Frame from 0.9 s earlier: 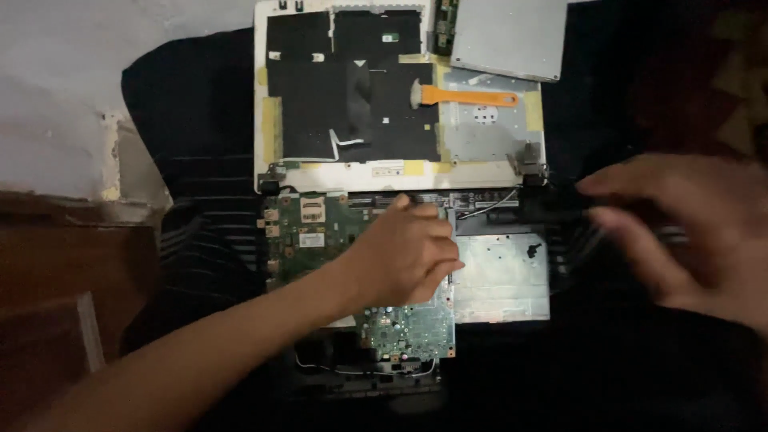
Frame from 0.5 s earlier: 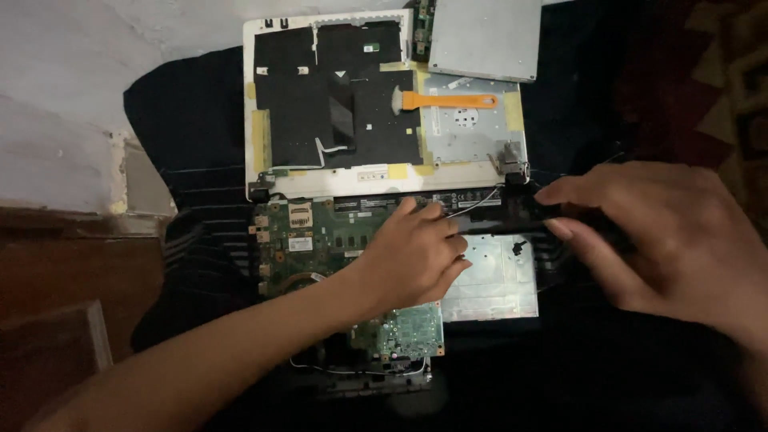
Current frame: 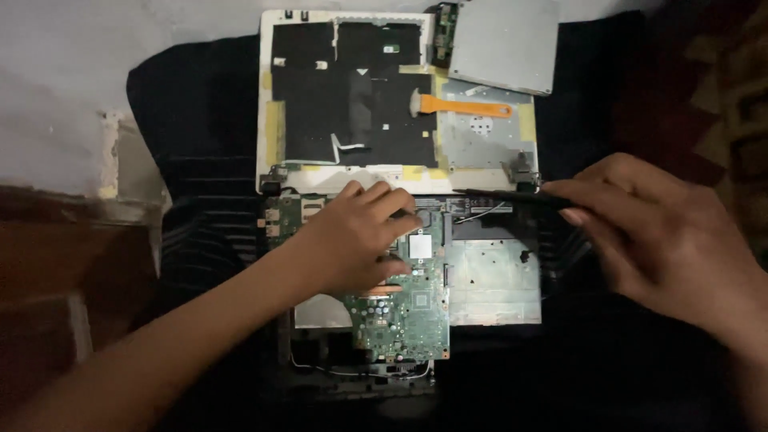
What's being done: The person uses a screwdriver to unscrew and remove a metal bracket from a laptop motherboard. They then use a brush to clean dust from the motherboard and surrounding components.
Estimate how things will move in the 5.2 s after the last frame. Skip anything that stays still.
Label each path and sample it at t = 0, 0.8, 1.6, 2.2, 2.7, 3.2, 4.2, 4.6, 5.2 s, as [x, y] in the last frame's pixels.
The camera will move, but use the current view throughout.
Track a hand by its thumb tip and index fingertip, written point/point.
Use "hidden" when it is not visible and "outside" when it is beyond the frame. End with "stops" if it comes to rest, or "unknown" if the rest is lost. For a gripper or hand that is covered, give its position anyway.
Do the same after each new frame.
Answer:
thin black screwdriver: [534, 199] [500, 203] [529, 181] [512, 190] [408, 230] [349, 233] [342, 234] [342, 231] [314, 232]
small square silver plate: [420, 246] [425, 248] [384, 212] [370, 222] [370, 222] [370, 222] [370, 222] [370, 222] hidden
left hand: [408, 272]/[420, 224] [418, 262]/[428, 235] [396, 229]/[398, 234] [342, 217]/[376, 201] [296, 238]/[307, 226] [308, 248]/[324, 225] stops
right hand: [571, 217]/[548, 185] [540, 223]/[517, 188] [571, 190]/[553, 167] [558, 198]/[537, 176] [434, 242]/[422, 215] [371, 240]/[365, 227] [360, 234]/[358, 229] [361, 233]/[363, 228] [338, 233]/[327, 224]

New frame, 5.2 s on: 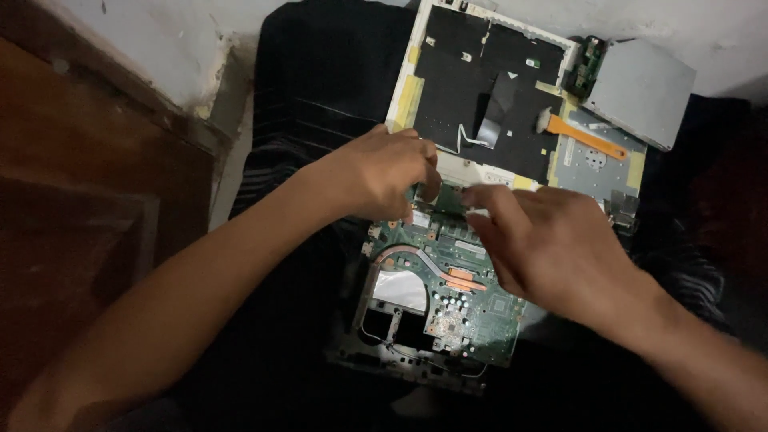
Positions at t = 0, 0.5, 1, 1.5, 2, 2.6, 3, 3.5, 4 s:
left hand: [408, 223]/[427, 205] [460, 222]/[435, 222] [451, 215]/[432, 213] [457, 224]/[441, 215] [464, 224]/[474, 212] [468, 226]/[479, 207] [457, 232]/[463, 214] [442, 227]/[460, 195] [414, 206]/[434, 206]
right hand: [480, 220]/[476, 209] [448, 217]/[450, 181] [450, 200]/[450, 187] [449, 218]/[455, 177] [467, 214]/[458, 172] [468, 219]/[465, 198] [456, 228]/[472, 218] [475, 219]/[466, 215] [489, 211]/[489, 215]

